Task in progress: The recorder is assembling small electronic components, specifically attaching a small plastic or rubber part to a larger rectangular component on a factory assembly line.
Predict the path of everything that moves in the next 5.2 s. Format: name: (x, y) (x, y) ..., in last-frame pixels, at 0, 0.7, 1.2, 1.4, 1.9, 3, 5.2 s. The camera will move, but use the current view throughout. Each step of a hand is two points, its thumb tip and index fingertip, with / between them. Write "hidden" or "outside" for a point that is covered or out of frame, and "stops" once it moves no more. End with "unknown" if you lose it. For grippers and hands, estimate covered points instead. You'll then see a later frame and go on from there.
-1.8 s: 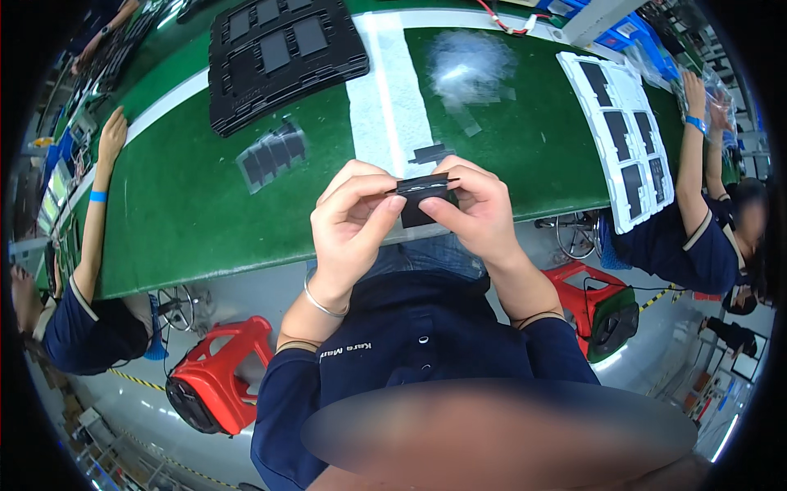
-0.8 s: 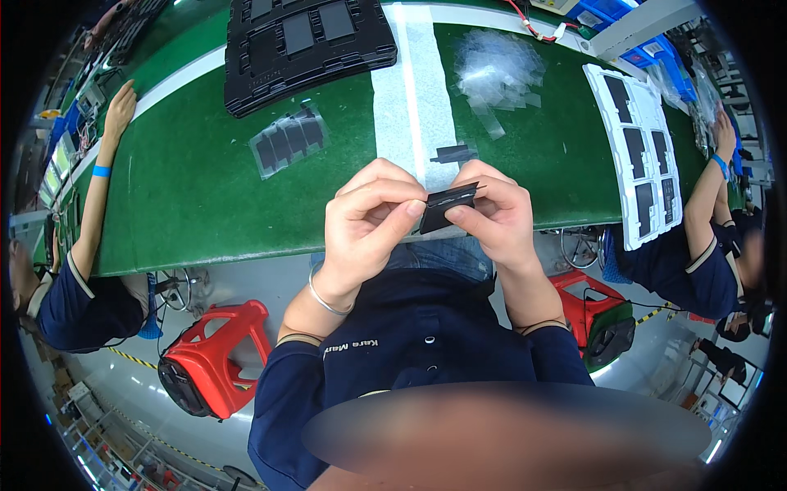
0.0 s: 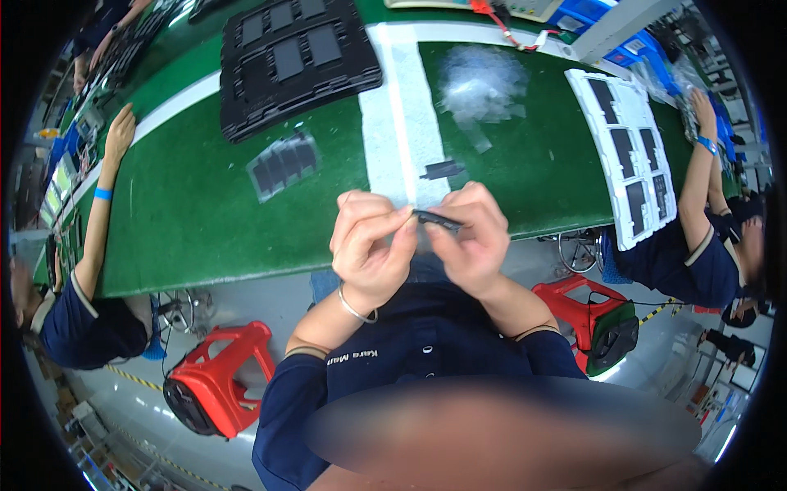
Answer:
black rectangular phone battery: (435, 221) (410, 215) (404, 211) (403, 207) (420, 213) (409, 215) (252, 79)
left hand: (414, 213)/(405, 208) (414, 215)/(413, 200) (414, 215)/(412, 195) (415, 213)/(404, 189) (420, 222)/(425, 213) (400, 214)/(419, 224) (250, 92)/(248, 80)
right hand: (423, 224)/(430, 209) (416, 227)/(431, 212) (421, 215)/(437, 195) (389, 284)/(419, 185) (431, 209)/(440, 205) (421, 216)/(432, 190) (428, 170)/(425, 152)

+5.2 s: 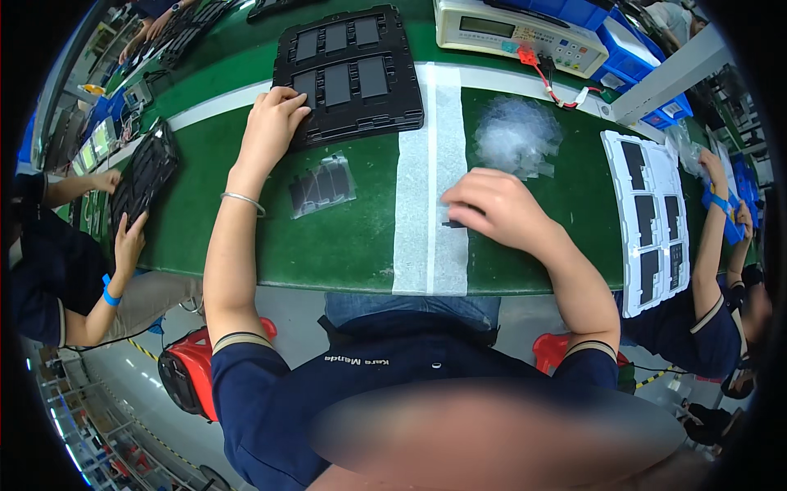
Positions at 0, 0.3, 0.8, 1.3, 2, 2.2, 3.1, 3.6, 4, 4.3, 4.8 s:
black rectangular phone battery: (366, 31) (366, 31) (366, 31) (366, 31) (366, 31) (366, 31) (370, 22) (451, 163) (423, 176) (431, 195) (434, 204)
small black adhesive tape piece: (455, 222) (444, 202) (423, 163) (434, 192) (428, 220) (430, 221) (430, 221) (430, 221) (430, 221) hidden hidden
left hand: (300, 107)/(300, 95) (371, 160)/(379, 150) (410, 165)/(415, 166) (422, 194)/(422, 192) (417, 218)/(423, 198) (420, 190)/(426, 161) (363, 11)/(366, 4) (435, 204)/(441, 145) (422, 183)/(437, 205) (432, 201)/(447, 226) (430, 208)/(442, 235)
right hand: (454, 218)/(454, 201) (464, 301)/(453, 277) (458, 180)/(443, 185) (437, 195)/(451, 177) (501, 144)/(497, 112) (503, 134)/(502, 101) (463, 168)/(461, 150) (468, 147)/(469, 170) (454, 136)/(420, 140) (469, 151)/(414, 152) (483, 154)/(431, 137)

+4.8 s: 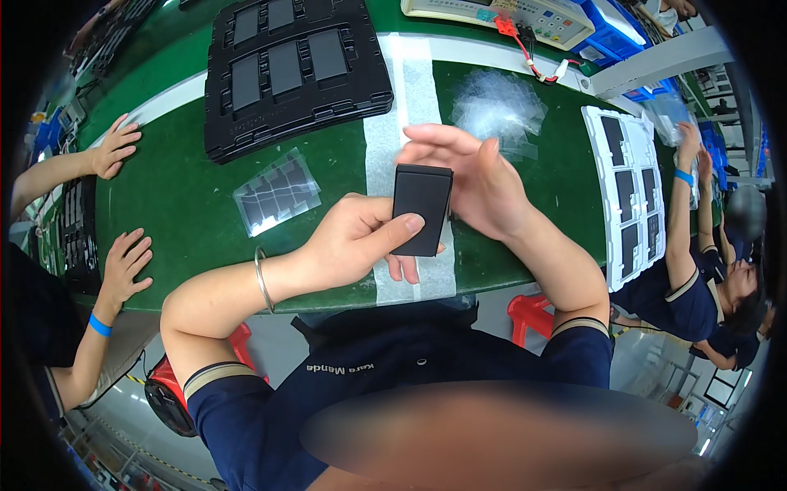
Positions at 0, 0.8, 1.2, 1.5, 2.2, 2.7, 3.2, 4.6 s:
black rectangular phone battery: (419, 210) (455, 206) (454, 215) (450, 217) (447, 218) (447, 217) (450, 217) (411, 277)
small black adhesive tape piece: hidden (409, 219) (412, 229) (415, 237) (416, 238) (416, 234) (421, 225) (409, 249)
left hand: (414, 215)/(428, 241) (382, 258)/(398, 222) (372, 268)/(396, 230) (368, 271)/(393, 235) (369, 266)/(391, 237) (371, 266)/(394, 232) (377, 267)/(400, 237) (405, 271)/(398, 263)
right hand: (484, 156)/(409, 127) (465, 234)/(452, 197) (473, 247)/(460, 212) (471, 253)/(454, 214) (472, 255)/(456, 216) (470, 252)/(454, 217) (464, 252)/(446, 215) (424, 273)/(423, 257)

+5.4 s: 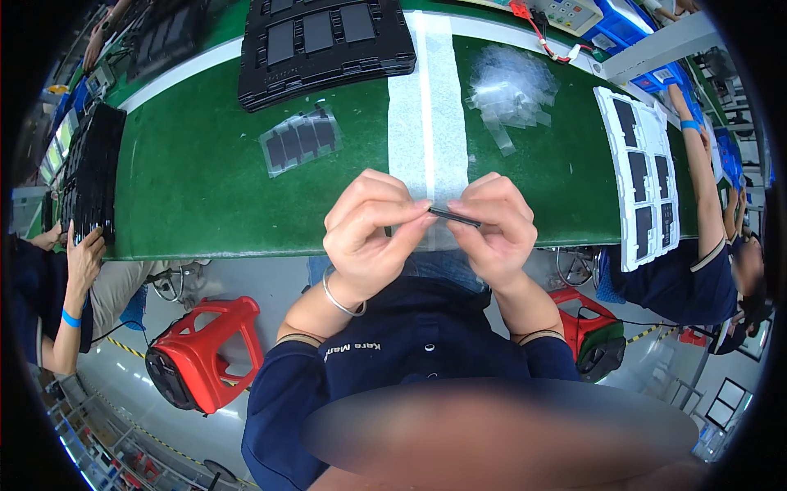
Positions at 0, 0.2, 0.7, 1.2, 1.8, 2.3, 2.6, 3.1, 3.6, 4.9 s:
black rectangular phone battery: (453, 217) (454, 223) (454, 191) (422, 207) (420, 203) (425, 208) (422, 211) (413, 211) (409, 205) (280, 62)
left hand: (434, 212)/(424, 205) (438, 215)/(425, 209) (479, 245)/(440, 169) (425, 213)/(429, 192) (421, 205)/(413, 196) (428, 218)/(440, 223) (426, 219)/(435, 230) (413, 215)/(431, 225) (411, 208)/(428, 217) (281, 80)/(278, 75)
right hand: (442, 224)/(449, 203) (439, 227)/(452, 210) (441, 198)/(455, 181) (437, 207)/(448, 189) (431, 215)/(440, 177) (433, 197)/(429, 178) (427, 209)/(421, 177) (449, 177)/(448, 180) (437, 165)/(435, 179) (415, 166)/(407, 163)

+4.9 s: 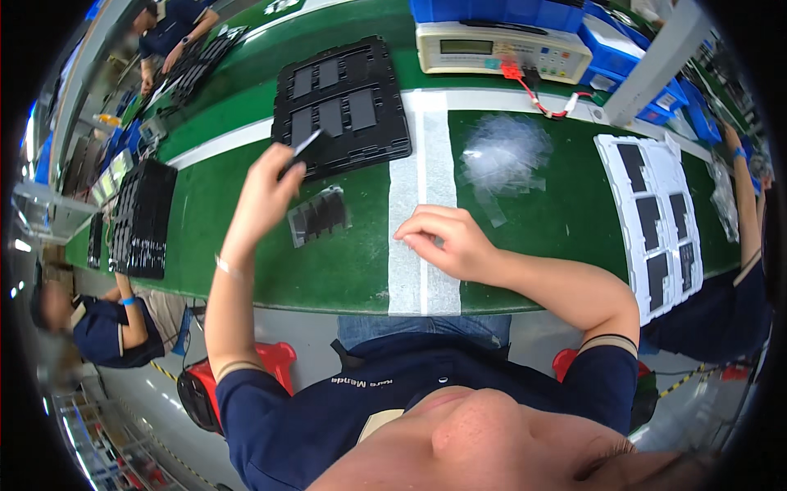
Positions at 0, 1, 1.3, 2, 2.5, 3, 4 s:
black rectangular phone battery: (299, 152) (355, 66) stops
clear sheet of black adhesive strips: (318, 215) (318, 215) (318, 215) (361, 230) (410, 258) (414, 246) (405, 244)
left hand: (300, 168)/(299, 163) (343, 79)/(346, 64) (317, 231)/(312, 193) (357, 239)/(361, 210) (410, 237)/(419, 231) (404, 228)/(410, 223) (330, 83)/(321, 62)
right hand: (407, 243)/(401, 240) (413, 289)/(409, 285) (413, 286)/(407, 282) (414, 244)/(394, 231) (451, 260)/(445, 252) (456, 250)/(453, 245) (465, 175)/(468, 163)

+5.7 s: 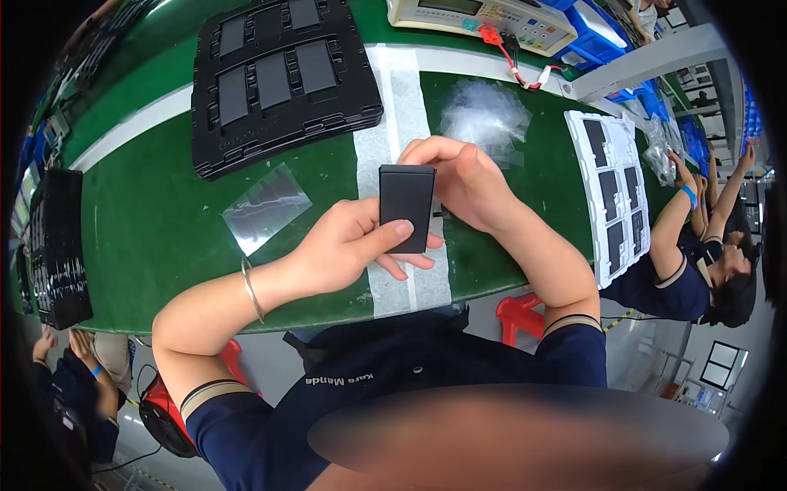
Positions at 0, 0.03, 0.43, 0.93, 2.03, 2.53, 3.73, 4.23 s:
black rectangular phone battery: (405, 209) (405, 210) (414, 223) (403, 214) (390, 173) (391, 179) (456, 202) (445, 225)
clear sheet of black adhesive strips: (393, 241) (393, 241) (393, 241) (393, 241) (393, 241) (393, 241) (389, 230) (370, 231)
left hand: (407, 221)/(425, 223) (408, 223)/(426, 226) (417, 237)/(434, 242) (407, 227)/(412, 238) (392, 193)/(410, 202) (392, 192)/(414, 201) (385, 283)/(399, 244) (367, 290)/(377, 247)
right hand: (439, 163)/(405, 172) (445, 160)/(399, 170) (461, 176)/(382, 163) (412, 182)/(421, 179) (409, 204)/(408, 116) (407, 190)/(412, 124) (462, 229)/(445, 196) (465, 247)/(444, 219)

